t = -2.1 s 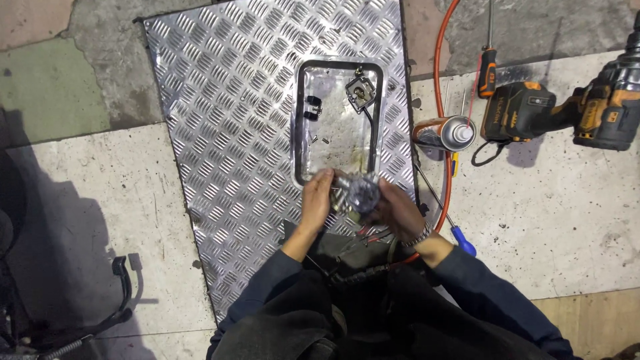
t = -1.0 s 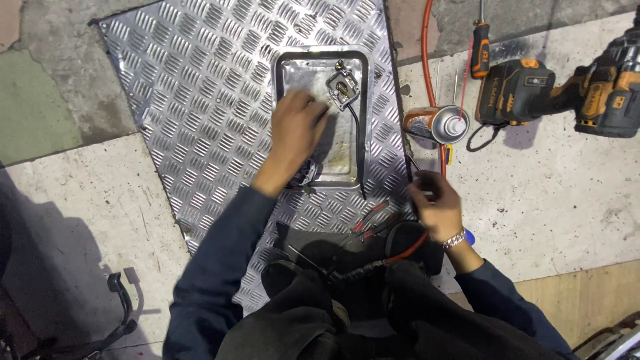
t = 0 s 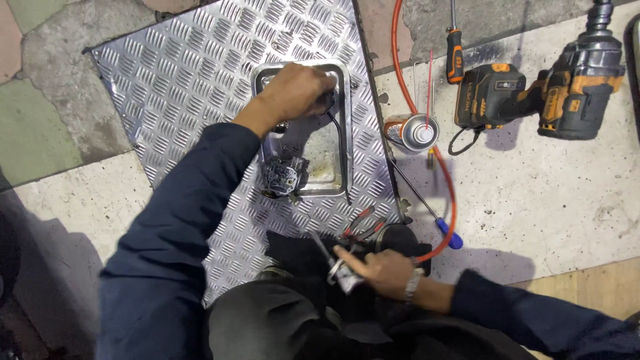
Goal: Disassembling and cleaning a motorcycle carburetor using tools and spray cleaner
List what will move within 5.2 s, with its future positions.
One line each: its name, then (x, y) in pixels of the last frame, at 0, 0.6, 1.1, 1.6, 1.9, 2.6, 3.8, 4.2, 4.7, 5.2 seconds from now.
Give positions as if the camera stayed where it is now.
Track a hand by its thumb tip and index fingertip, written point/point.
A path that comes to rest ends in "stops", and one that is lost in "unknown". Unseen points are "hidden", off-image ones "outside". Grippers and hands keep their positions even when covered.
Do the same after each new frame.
air blow gun with orange hose: (346, 274) (508, 200) (523, 225) (538, 227) (543, 222) (538, 218) (522, 212) (531, 173) (543, 253) (335, 286)
small brass carburetor jet: hidden hidden (447, 57) (458, 59) (458, 56) (456, 58) (439, 63) (425, 99) hidden hidden
left hand: (317, 95)/(320, 99) (391, 63)/(394, 49) (442, 49)/(447, 37) (458, 50)/(454, 37) (455, 50)/(460, 30) (450, 60)/(457, 52) (440, 45)/(437, 38) (418, 100)/(405, 89) (426, 191)/(412, 178) (291, 171)/(279, 164)
right hand: (368, 266)/(337, 252) (473, 192)/(482, 156) (503, 198)/(493, 178) (516, 198)/(503, 183) (520, 193)/(507, 178) (513, 191)/(504, 174) (498, 186)/(488, 175) (509, 157)/(504, 158) (545, 258)/(524, 237) (373, 273)/(367, 276)

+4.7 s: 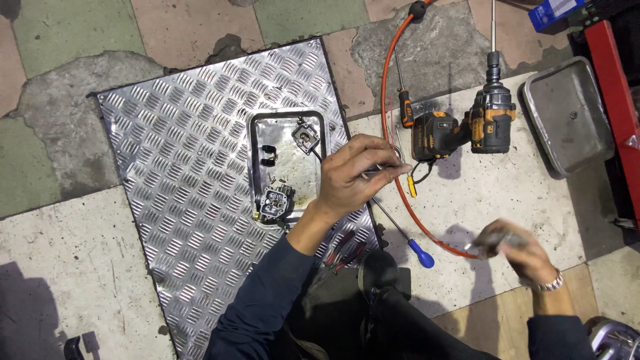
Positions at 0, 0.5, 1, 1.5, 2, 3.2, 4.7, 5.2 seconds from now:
metal carburetor body: (275, 202) (272, 203) (269, 203) (272, 201) (279, 206) (280, 222) (300, 200) (319, 192)
air blow gun with orange hose: (497, 241) (330, 303) stops
small brass carburetor jet: hidden hidden hidden hidden hidden (280, 223) (300, 198) (320, 188)
orange and black screwdriver: (405, 106) (405, 106) (405, 106) (405, 106) (405, 106) (405, 106) (401, 97) (451, 127)
left hand: (408, 171)/(397, 161) (308, 160)/(300, 153) (259, 206)/(259, 203) (266, 214)/(266, 206) (270, 225)/(274, 219) (257, 209)/(277, 205) (278, 190)/(302, 184) (297, 182)/(305, 183)
right hand: (499, 247)/(482, 236) (363, 284)/(357, 291) (271, 233)/(270, 182) (278, 216)/(271, 186) (283, 221)/(277, 189) (375, 209)/(377, 203) (402, 111)/(403, 92) (551, 170)/(532, 152)

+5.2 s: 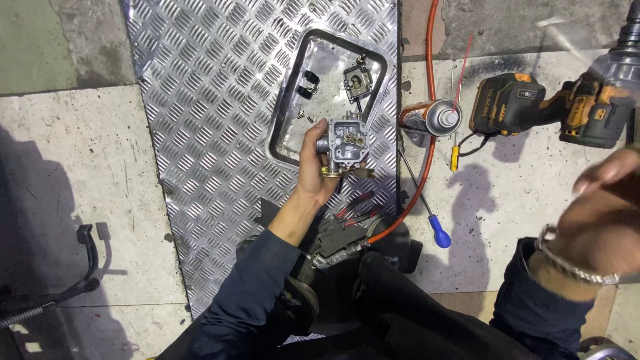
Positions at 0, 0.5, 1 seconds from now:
metal carburetor body: (347, 144) (351, 152) (353, 158)
small brass carburetor jet: (349, 139) (355, 147) (358, 154)
orange and black screwdriver: (531, 99) (622, 188) (578, 211)
left hand: (323, 126)/(333, 130) (326, 133)/(336, 127) (329, 137)/(351, 137)
right hand: outside (639, 218)/(627, 197) (515, 205)/(540, 181)

